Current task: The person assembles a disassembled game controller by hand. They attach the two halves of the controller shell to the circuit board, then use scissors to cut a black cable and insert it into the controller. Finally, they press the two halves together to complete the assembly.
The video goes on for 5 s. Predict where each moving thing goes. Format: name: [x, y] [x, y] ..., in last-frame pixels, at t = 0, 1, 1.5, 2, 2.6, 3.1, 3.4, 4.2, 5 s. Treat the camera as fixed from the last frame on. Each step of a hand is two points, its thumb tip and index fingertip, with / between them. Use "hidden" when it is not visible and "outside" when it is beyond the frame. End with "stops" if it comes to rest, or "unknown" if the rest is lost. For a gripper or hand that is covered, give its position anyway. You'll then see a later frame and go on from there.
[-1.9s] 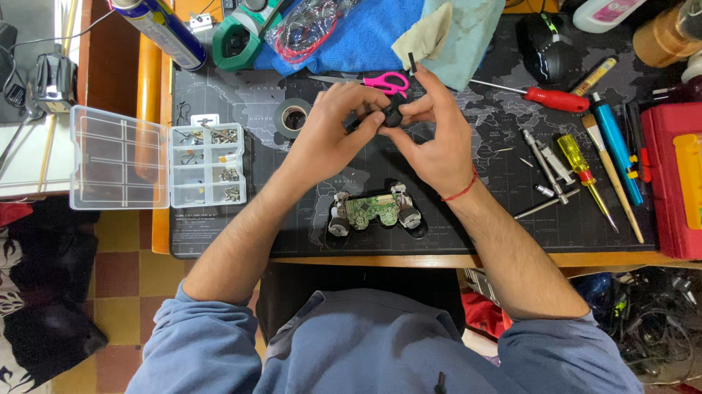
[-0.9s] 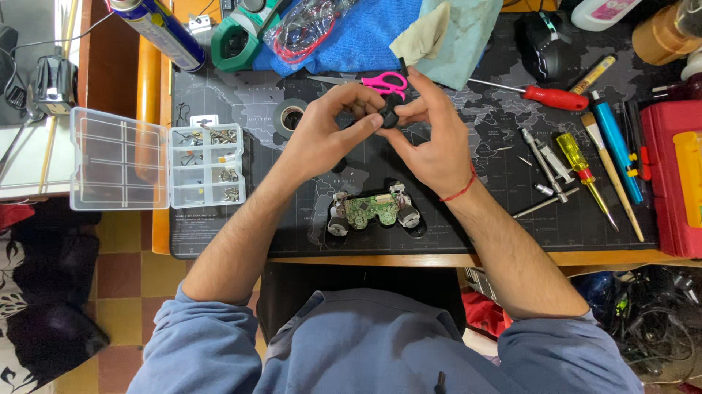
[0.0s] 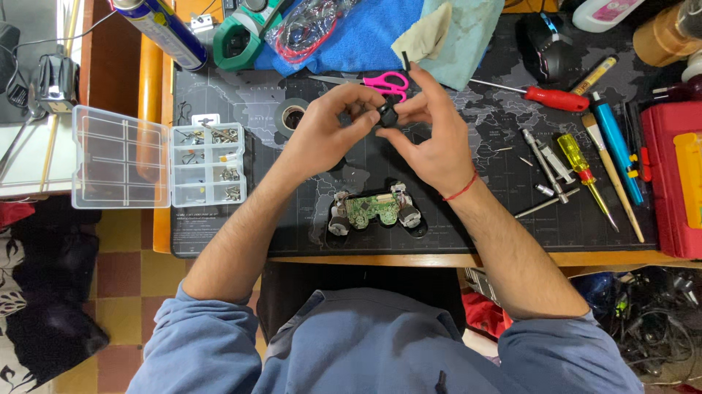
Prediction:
left hand: [374, 115]/[380, 104] [367, 106]/[375, 100] [370, 108]/[377, 101] [373, 113]/[381, 105] [376, 117]/[387, 109] [372, 107]/[381, 96] [377, 110]/[386, 98] [378, 108]/[390, 96] [382, 113]/[394, 101]
right hand: [377, 131]/[411, 68] [403, 113]/[403, 119] [402, 114]/[406, 122] [395, 120]/[402, 122] [394, 121]/[403, 125] [402, 110]/[409, 119] [399, 111]/[410, 120] [399, 117]/[405, 112] [398, 117]/[393, 135]

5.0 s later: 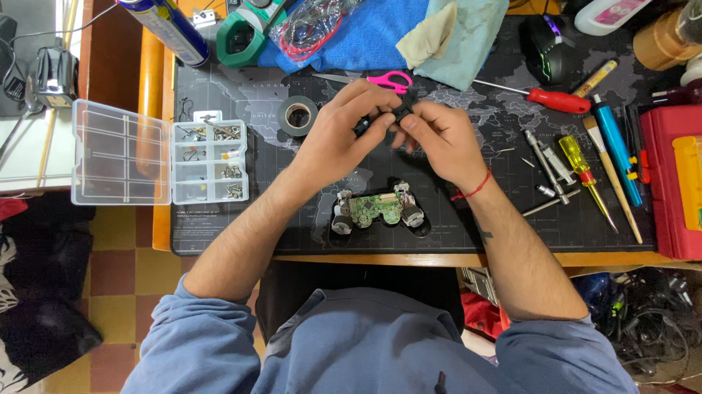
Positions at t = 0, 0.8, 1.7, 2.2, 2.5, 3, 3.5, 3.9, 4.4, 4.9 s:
black controller back shell: [388, 115] [389, 112] [390, 110] [391, 117] [390, 122] [385, 117] [370, 115] [377, 158] [379, 190] [376, 206]
left hand: [388, 111]/[401, 100] [385, 108]/[398, 97] [391, 114]/[400, 96] [375, 116]/[390, 106] [374, 111]/[389, 109] [367, 147]/[379, 100] [343, 121]/[332, 93] [331, 147]/[332, 125] [342, 175]/[341, 160] [343, 193]/[342, 180]
right hand: [403, 115]/[397, 133] [402, 118]/[400, 133] [401, 122]/[401, 131] [406, 115]/[410, 85] [414, 115]/[405, 117] [427, 102]/[418, 104] [421, 117]/[411, 91] [407, 132]/[411, 115] [411, 165]/[405, 154] [408, 184]/[401, 176]

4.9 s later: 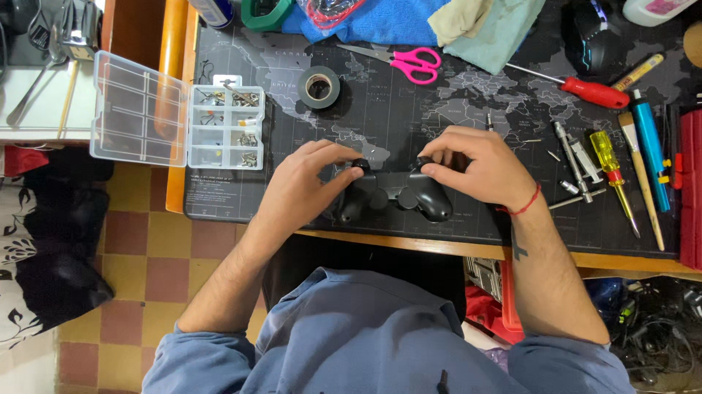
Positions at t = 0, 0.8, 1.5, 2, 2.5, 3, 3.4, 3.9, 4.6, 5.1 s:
black controller back shell: [392, 187] [395, 172] [401, 157] [409, 134] [408, 136] [411, 135] stops
controller half with green circuit board: [391, 189] [393, 185] [388, 172] [404, 160] [411, 158] stops
left hand: [359, 170]/[359, 157] [358, 182]/[360, 158] [352, 164]/[356, 132] [366, 179]/[362, 120] [372, 167]/[378, 86] [373, 170]/[380, 87] [381, 160]/[382, 96] [379, 152]/[386, 105] [373, 126]/[383, 89] [370, 130]/[383, 85]
right hand: [426, 167]/[420, 159] [428, 200]/[423, 132] [421, 224]/[414, 165] [457, 154]/[453, 104] [437, 178]/[442, 98] [438, 171]/[436, 99] [436, 169]/[435, 120] [435, 169]/[440, 128] [435, 168]/[437, 120] [436, 171]/[434, 123]

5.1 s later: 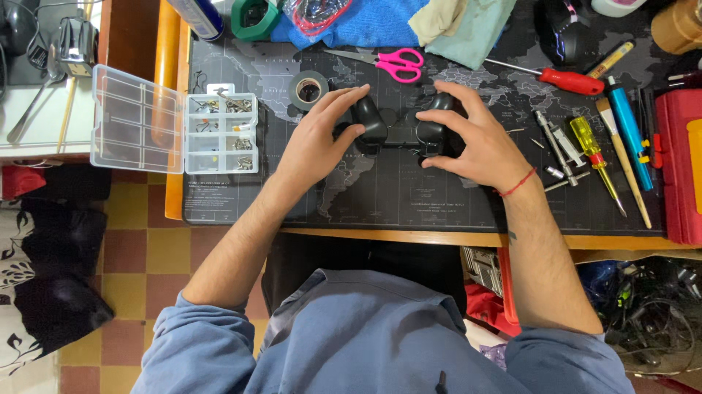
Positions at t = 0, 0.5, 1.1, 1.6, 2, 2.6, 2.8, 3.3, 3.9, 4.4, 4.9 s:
black controller back shell: [400, 127] [400, 124] [402, 122] [402, 122] [405, 119] [412, 116] [414, 117] [408, 121] [414, 111] [413, 113] [405, 125]
left hand: [360, 127]/[368, 83] [362, 155]/[371, 84] [364, 142]/[366, 81] [364, 141]/[369, 87] [352, 125]/[374, 91] [365, 120]/[389, 95] [364, 122]/[389, 101] [368, 132]/[385, 113] [379, 119]/[370, 106] [376, 133]/[377, 110] [369, 156]/[377, 136]
right hand: [426, 163]/[420, 117] [422, 165]/[421, 112] [423, 158]/[422, 107] [421, 160]/[424, 110] [425, 159]/[428, 105] [447, 141]/[434, 103] [448, 145]/[436, 102] [430, 156]/[429, 102] [460, 112]/[446, 105] [447, 126]/[451, 102] [442, 148]/[445, 129]

